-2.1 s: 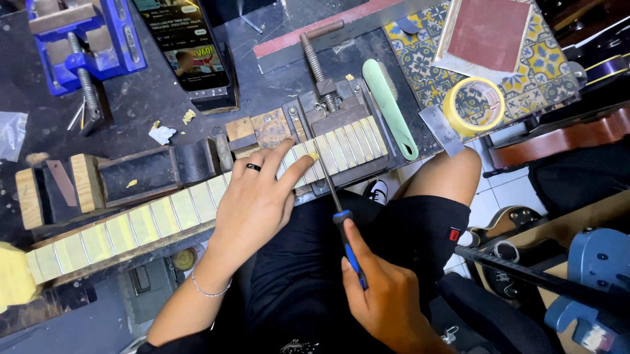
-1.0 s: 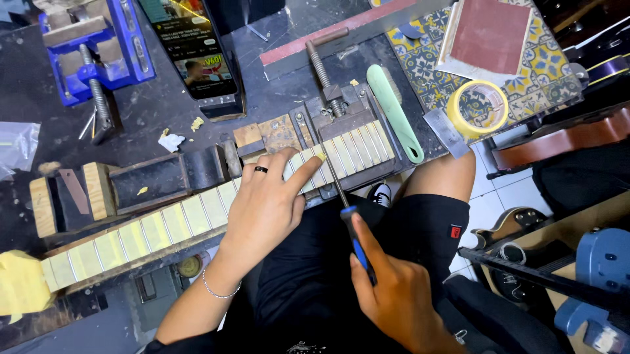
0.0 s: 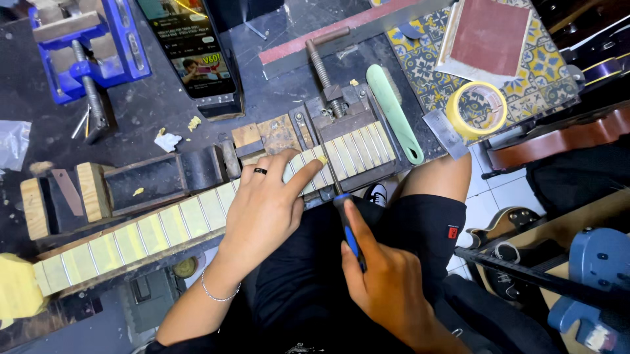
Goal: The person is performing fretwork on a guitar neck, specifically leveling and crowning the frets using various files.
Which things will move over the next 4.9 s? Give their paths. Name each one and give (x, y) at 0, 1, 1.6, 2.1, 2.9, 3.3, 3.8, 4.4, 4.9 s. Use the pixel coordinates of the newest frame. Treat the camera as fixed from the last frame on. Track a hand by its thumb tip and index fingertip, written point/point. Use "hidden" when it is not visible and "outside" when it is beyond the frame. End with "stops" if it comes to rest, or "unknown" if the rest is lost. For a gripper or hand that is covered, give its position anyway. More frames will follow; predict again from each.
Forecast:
fret file with blue and black handle: (342, 198) (351, 218) (346, 204) (352, 217) (342, 195) (347, 208) (345, 204) (359, 233) (349, 211)
right hand: (347, 247)/(350, 204) (356, 266)/(362, 227) (352, 253)/(356, 212) (357, 266)/(361, 224) (349, 247)/(352, 201) (353, 255)/(356, 213) (352, 253)/(355, 211) (367, 282)/(370, 241) (355, 258)/(358, 219)

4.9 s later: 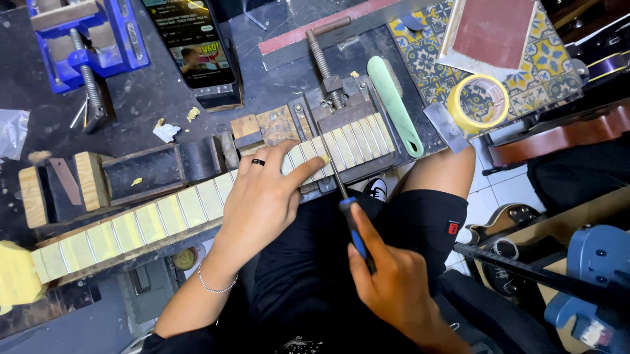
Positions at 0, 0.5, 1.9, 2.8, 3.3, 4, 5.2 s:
fret file with blue and black handle: (348, 202) (349, 209) (360, 232) (360, 232) (352, 214) (359, 226) (355, 218)
left hand: (288, 188)/(318, 161) (285, 187)/(322, 171) (286, 187)/(323, 171) (283, 190)/(322, 171) (284, 191)/(323, 170) (285, 189)/(321, 170) (288, 190)/(322, 175)
right hand: (353, 248)/(357, 209) (355, 255)/(360, 216) (369, 279)/(373, 240) (367, 279)/(372, 241) (359, 261)/(363, 220) (367, 273)/(371, 232) (362, 265)/(364, 227)

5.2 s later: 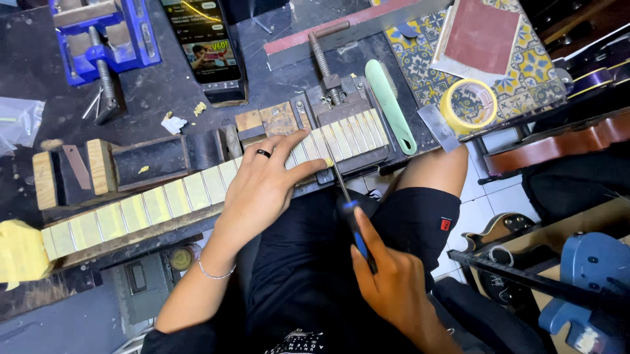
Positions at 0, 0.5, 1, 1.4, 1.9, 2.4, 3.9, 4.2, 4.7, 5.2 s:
fret file with blue and black handle: (350, 205) (354, 196) (357, 222) (359, 224) (354, 214) (358, 175) (356, 219) (351, 175) (355, 217) (345, 184)
right hand: (357, 249)/(359, 212) (358, 240)/(365, 203) (364, 265)/(368, 231) (365, 264)/(369, 233) (360, 255)/(365, 223) (359, 219)/(370, 185) (363, 261)/(367, 228) (354, 220)/(363, 183) (362, 258)/(366, 226) (349, 227)/(355, 189)

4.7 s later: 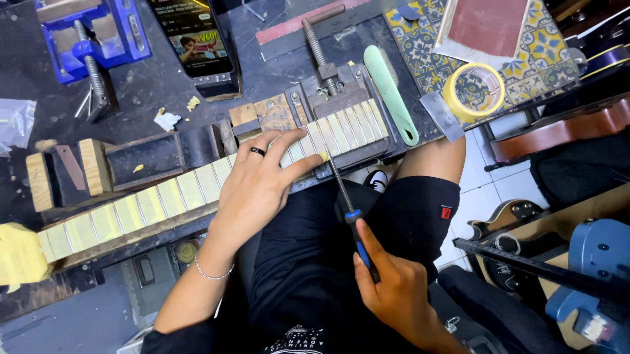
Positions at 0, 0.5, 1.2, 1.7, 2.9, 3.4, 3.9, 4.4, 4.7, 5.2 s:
fret file with blue and black handle: (352, 213) (341, 180) (347, 193) (349, 190) (362, 208) (358, 210) (358, 207) (358, 210) (346, 185) (345, 181)
left hand: (278, 173)/(318, 156) (284, 174)/(317, 155) (283, 167)/(319, 157) (285, 168)/(319, 158) (285, 167)/(317, 159) (284, 167)/(318, 156) (282, 169)/(316, 153) (279, 169)/(316, 152) (288, 167)/(316, 149) (293, 170)/(315, 147)
right hand: (360, 255)/(363, 223) (346, 225)/(352, 185) (359, 237)/(359, 198) (363, 233)/(362, 193) (377, 251)/(376, 211) (373, 256)/(372, 213) (372, 252)/(370, 209) (371, 255)/(371, 213) (356, 230)/(358, 187) (357, 225)/(356, 184)

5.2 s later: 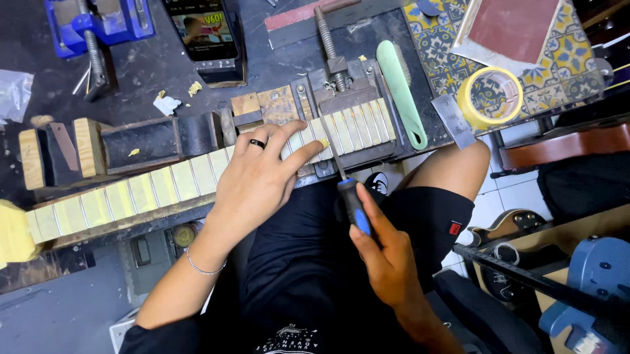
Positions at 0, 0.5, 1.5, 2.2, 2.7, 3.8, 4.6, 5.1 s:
fret file with blue and black handle: (346, 183) (344, 179) (339, 169) (345, 167) (345, 169) (352, 190) (358, 220) (359, 221)
right hand: (355, 230)/(358, 187) (350, 228)/(356, 185) (351, 213)/(352, 172) (363, 210)/(357, 171) (364, 212)/(358, 172) (370, 233)/(364, 194) (362, 268)/(368, 225) (365, 269)/(369, 224)

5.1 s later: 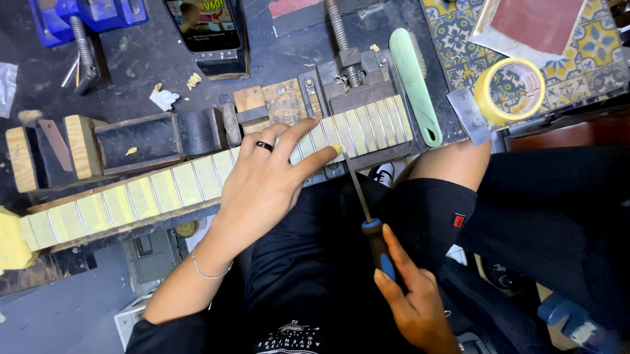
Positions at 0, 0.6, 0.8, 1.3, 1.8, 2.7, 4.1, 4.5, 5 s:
fret file with blue and black handle: (371, 223) (370, 221) (356, 176) (358, 182) (357, 177) (368, 217) (367, 222) (379, 188) (368, 223)
left hand: (289, 166)/(329, 149) (293, 165)/(330, 156) (296, 168)/(331, 153) (293, 166)/(330, 153) (292, 166)/(330, 152) (304, 168)/(331, 158) (308, 168)/(332, 155) (309, 169)/(330, 158) (302, 166)/(333, 160)
right hand: (378, 274)/(382, 227) (380, 269)/(382, 222) (372, 223)/(372, 180) (377, 227)/(370, 185) (378, 221)/(369, 180) (370, 260)/(373, 233) (369, 269)/(380, 236) (382, 239)/(393, 203) (373, 266)/(380, 236)

